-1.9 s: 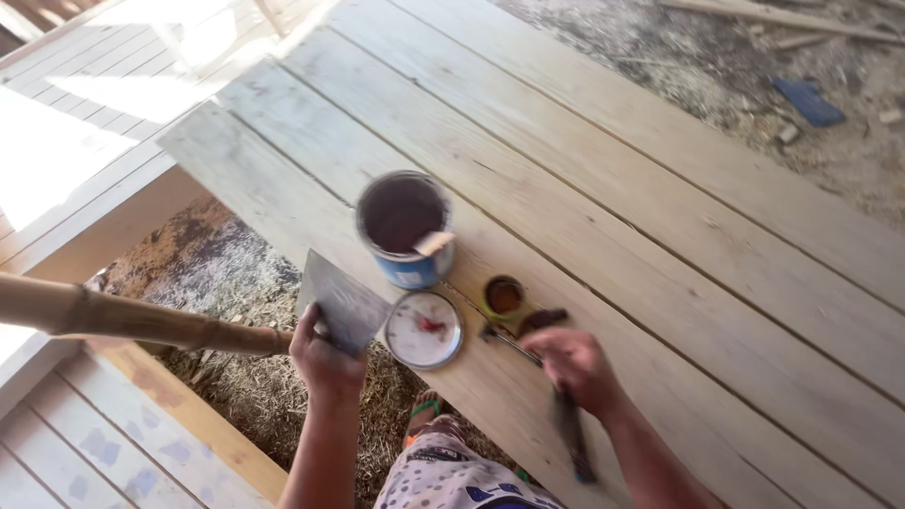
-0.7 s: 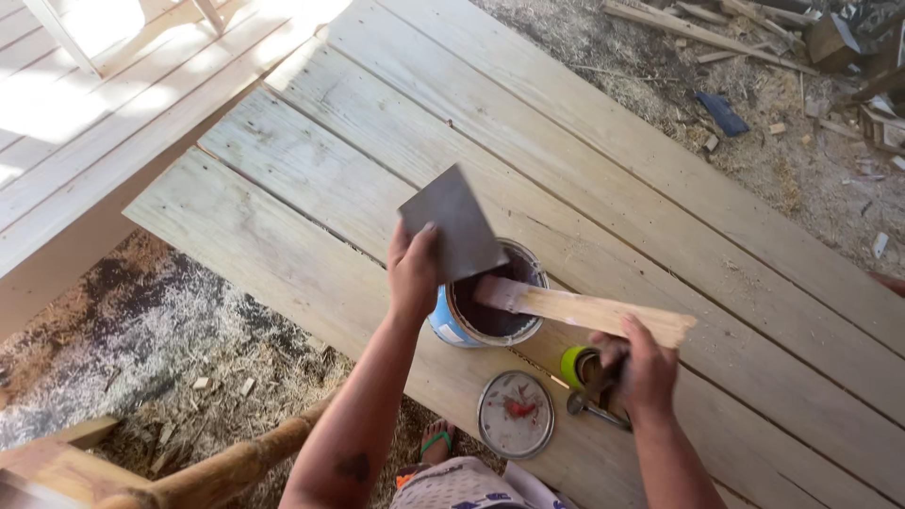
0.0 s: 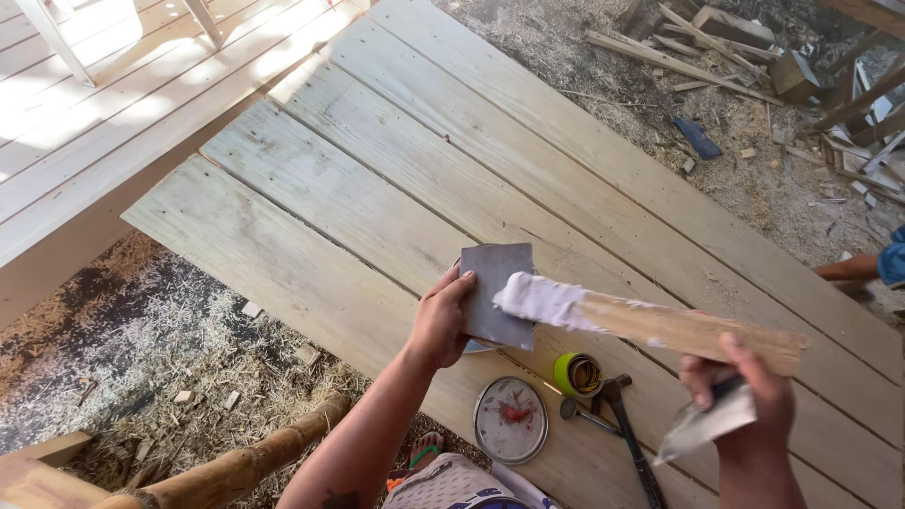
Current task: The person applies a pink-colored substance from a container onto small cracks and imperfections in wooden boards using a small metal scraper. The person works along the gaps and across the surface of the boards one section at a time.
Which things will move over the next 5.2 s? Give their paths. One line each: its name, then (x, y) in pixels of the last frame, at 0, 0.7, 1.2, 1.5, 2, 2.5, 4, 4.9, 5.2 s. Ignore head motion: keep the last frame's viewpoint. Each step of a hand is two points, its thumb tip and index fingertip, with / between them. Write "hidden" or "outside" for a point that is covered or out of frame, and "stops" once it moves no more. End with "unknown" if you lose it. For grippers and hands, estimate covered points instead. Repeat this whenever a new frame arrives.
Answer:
square metal mixing plate: (496, 294) (500, 309) (512, 308) (514, 294) (513, 284) (419, 282) (431, 425) (443, 419) (453, 427)
small metal scraper: (704, 426) (729, 468) (736, 439) (677, 434) (721, 451) (600, 370) hidden (524, 394) (521, 386)
flat wooden stirring stick: (651, 322) (658, 375) (689, 343) (640, 342) (683, 354) (577, 288) (559, 268) stops
left hand: (467, 275)/(478, 260) (473, 286)/(489, 280) (487, 286)/(511, 279) (489, 286)/(514, 282) (485, 281)/(507, 276) (381, 286)/(403, 275) (399, 435)/(413, 424) (417, 418)/(427, 410) (426, 425)/(435, 419)
right hand: (734, 342)/(708, 348) (729, 429)/(702, 407) (772, 400)/(750, 375) (714, 390)/(698, 381) (751, 409)/(751, 393) (608, 300)/(595, 311) (530, 401)/(526, 387) (526, 403)/(524, 388) (523, 397)/(521, 381)

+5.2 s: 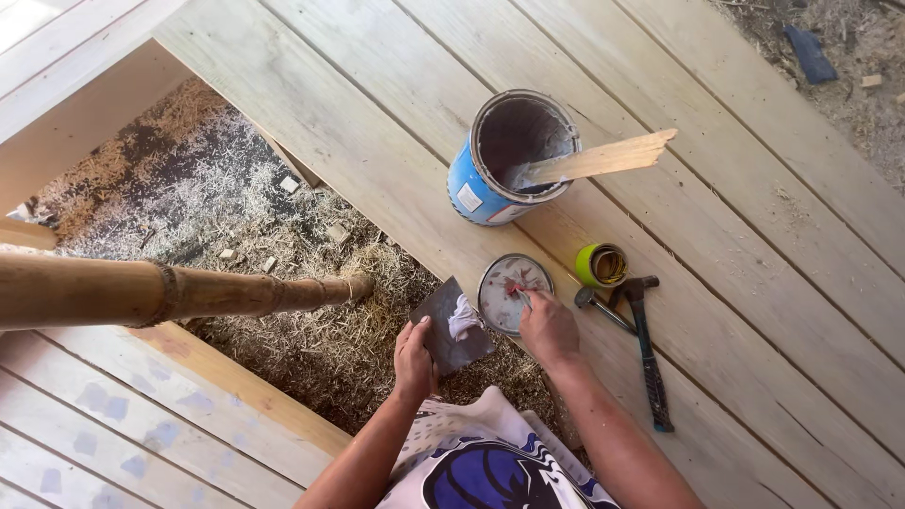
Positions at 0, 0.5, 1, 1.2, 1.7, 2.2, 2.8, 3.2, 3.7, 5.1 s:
square metal mixing plate: (450, 327) (468, 318) (495, 319) (500, 312) (552, 333) (644, 405) (679, 393) (752, 418) (789, 421) outside
small metal scraper: (525, 297) (527, 317) (529, 315) (527, 327) (580, 369) (666, 441) (724, 425) (799, 452) (850, 445) outside
left hand: (423, 320)/(432, 316) (439, 308)/(452, 306) (476, 329)/(484, 304) (487, 333)/(493, 301) (527, 367)/(537, 333) (606, 434)/(630, 406) (642, 420)/(663, 392) (708, 445)/(734, 415) (744, 448)/(770, 417) outside
right hand: (524, 307)/(525, 293) (524, 308)/(526, 299) (535, 334)/(529, 312) (539, 347)/(529, 321) (590, 385)/(596, 354) (668, 454)/(686, 429) (718, 449)/(737, 426) (784, 478)/(821, 464) (818, 476)/(866, 454) outside

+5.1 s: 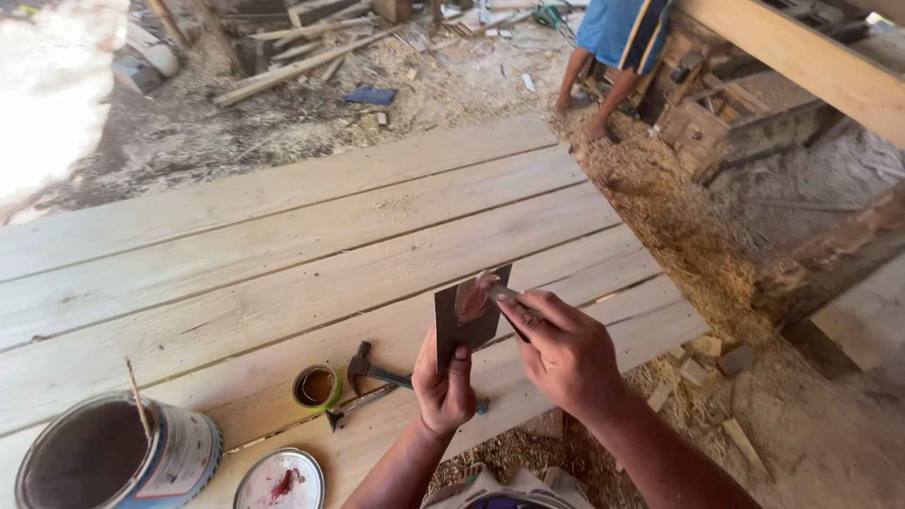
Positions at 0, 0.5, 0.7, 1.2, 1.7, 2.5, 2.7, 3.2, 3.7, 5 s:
square metal mixing plate: (471, 312) (476, 278) (488, 274) (507, 267) (551, 254) (646, 221) (660, 232) (703, 252) (760, 248) (728, 222)
small metal scraper: (509, 301) (512, 283) (502, 290) (531, 264) (586, 252) (696, 212) (730, 212) (804, 206) (807, 224) (781, 225)
left hand: (458, 350)/(453, 319) (461, 302)/(458, 270) (468, 299)/(470, 267) (489, 289)/(492, 259) (532, 272)/(536, 244) (630, 243)/(622, 218) (632, 251)/(618, 231) (672, 253)/(662, 235) (724, 239)/(720, 225) (712, 219)/(702, 204)
right hand: (512, 340)/(492, 304) (523, 307)/(504, 280) (520, 297)/(501, 279) (548, 296)/(531, 263) (590, 282)/(574, 255) (705, 232)/(697, 218) (740, 224)/(746, 208) (804, 190)/(770, 170) (820, 182)/(735, 170) (792, 244)/(778, 241)

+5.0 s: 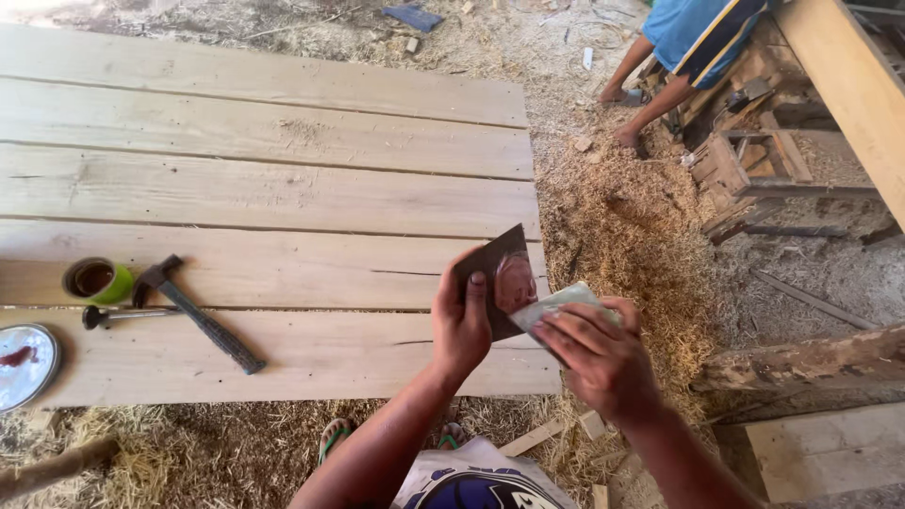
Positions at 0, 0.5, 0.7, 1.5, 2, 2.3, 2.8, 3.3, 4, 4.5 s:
square metal mixing plate: (496, 284) (430, 291) (399, 331) (401, 351) (396, 350) (384, 350) (367, 346) (370, 340) (442, 288) (467, 290)
small metal scraper: (557, 312) (576, 341) (570, 331) (543, 321) (538, 314) (484, 314) (506, 328) (495, 318) (490, 317) (511, 345)
left hand: (477, 273)/(481, 252) (403, 285)/(407, 270) (372, 322)/(378, 312) (376, 343)/(383, 336) (374, 340)/(381, 332) (365, 336)/(373, 333) (346, 334)/(356, 331) (350, 329)/(360, 325) (416, 287)/(419, 269) (454, 276)/(460, 261)
right hand: (560, 339)/(538, 328) (577, 331)/(571, 325) (566, 332)/(561, 326) (533, 333)/(529, 323) (531, 318)/(539, 321) (482, 327)/(488, 324) (495, 343)/(491, 328) (506, 317)/(513, 311) (487, 337)/(483, 316) (520, 345)/(505, 341)

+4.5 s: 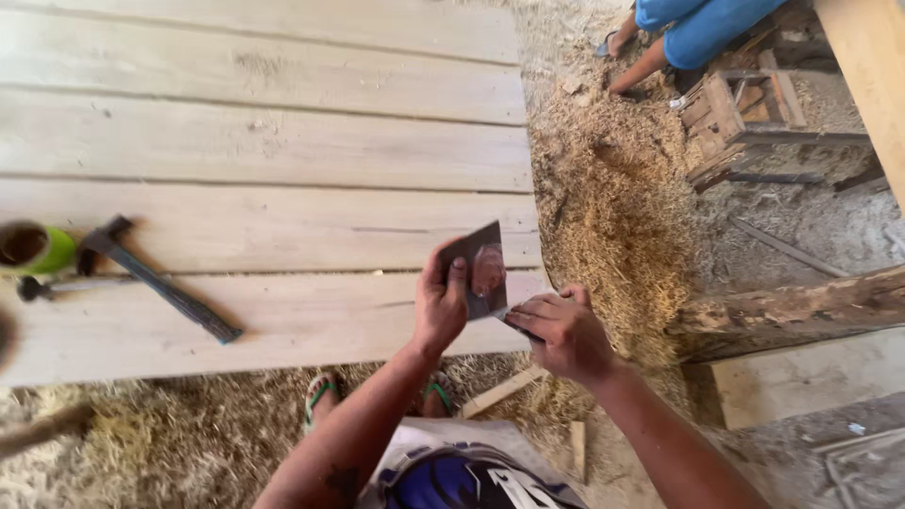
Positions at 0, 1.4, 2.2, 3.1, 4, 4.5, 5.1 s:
square metal mixing plate: (474, 273) (422, 320) (429, 313) (399, 292) (385, 268) (376, 271) (384, 251)
small metal scraper: (520, 327) (531, 300) (579, 314) (547, 318) (459, 297) (438, 309) (507, 296)
left hand: (459, 259)/(463, 241) (403, 312)/(405, 298) (409, 305)/(412, 295) (379, 281)/(385, 269) (362, 259)/(366, 238) (363, 253)/(375, 234) (361, 238)/(367, 220)
right hand: (529, 326)/(514, 322) (537, 307)/(532, 287) (582, 316)/(576, 310) (542, 338)/(534, 321) (456, 306)/(463, 284) (443, 315)/(431, 301) (510, 303)/(505, 299)

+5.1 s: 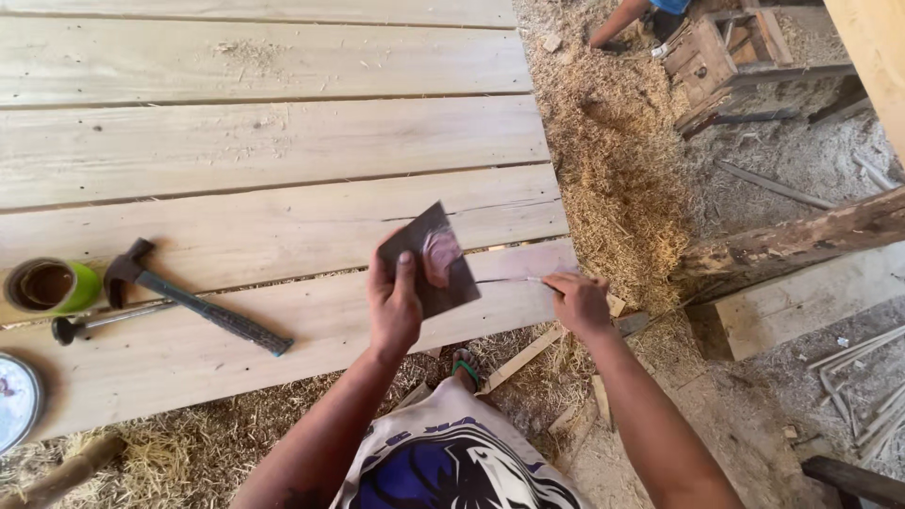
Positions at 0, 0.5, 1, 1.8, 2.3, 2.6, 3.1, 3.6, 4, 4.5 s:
square metal mixing plate: (431, 263) (404, 305) (403, 310) (371, 285) (435, 333) (438, 322) (430, 310) (421, 298) (377, 273) (348, 344)
small metal scraper: (543, 281) (558, 279) (558, 273) (444, 308) (487, 299) (484, 309) (479, 328) (457, 323) (462, 316) (457, 312)
left hand: (406, 254)/(408, 234) (383, 299)/(387, 284) (379, 305)/(383, 289) (346, 285)/(344, 258) (400, 309)/(410, 284) (407, 303)/(414, 277) (410, 299)/(413, 269) (404, 295)/(403, 266) (359, 278)/(349, 250) (326, 338)/(323, 316)
right hand: (548, 288)/(542, 285) (563, 297)/(557, 282) (563, 271)/(564, 273) (445, 320)/(434, 298) (497, 246)/(463, 228) (471, 300)/(461, 277) (493, 324)/(485, 323) (465, 329)/(456, 325) (480, 317)/(468, 313) (467, 322)/(456, 318)

